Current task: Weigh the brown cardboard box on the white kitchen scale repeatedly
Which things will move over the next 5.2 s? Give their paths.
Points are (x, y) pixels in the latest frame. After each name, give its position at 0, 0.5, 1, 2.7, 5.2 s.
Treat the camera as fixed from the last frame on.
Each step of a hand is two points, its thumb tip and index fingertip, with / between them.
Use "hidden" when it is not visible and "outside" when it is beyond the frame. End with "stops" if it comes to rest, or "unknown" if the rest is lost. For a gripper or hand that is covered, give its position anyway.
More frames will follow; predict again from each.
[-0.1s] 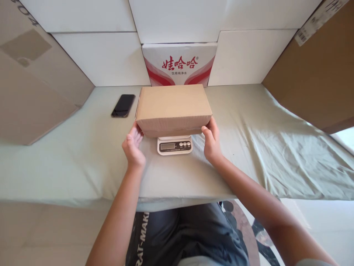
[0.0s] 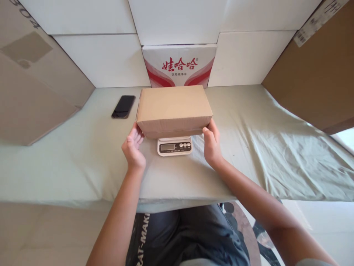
small brown cardboard box: (174, 111) (177, 92) (172, 93) (175, 91) (175, 110)
left hand: (126, 134)/(138, 121) (130, 109)/(145, 103) (142, 100)/(150, 99) unknown
right hand: (202, 126)/(197, 115) (207, 105)/(202, 90) (196, 98)/(191, 90) (202, 125)/(205, 99) (202, 132)/(203, 116)

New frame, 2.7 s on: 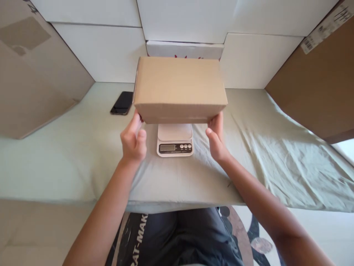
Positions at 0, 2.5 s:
small brown cardboard box: (179, 89) (178, 110)
right hand: (205, 127)/(210, 100) (205, 134)/(206, 117)

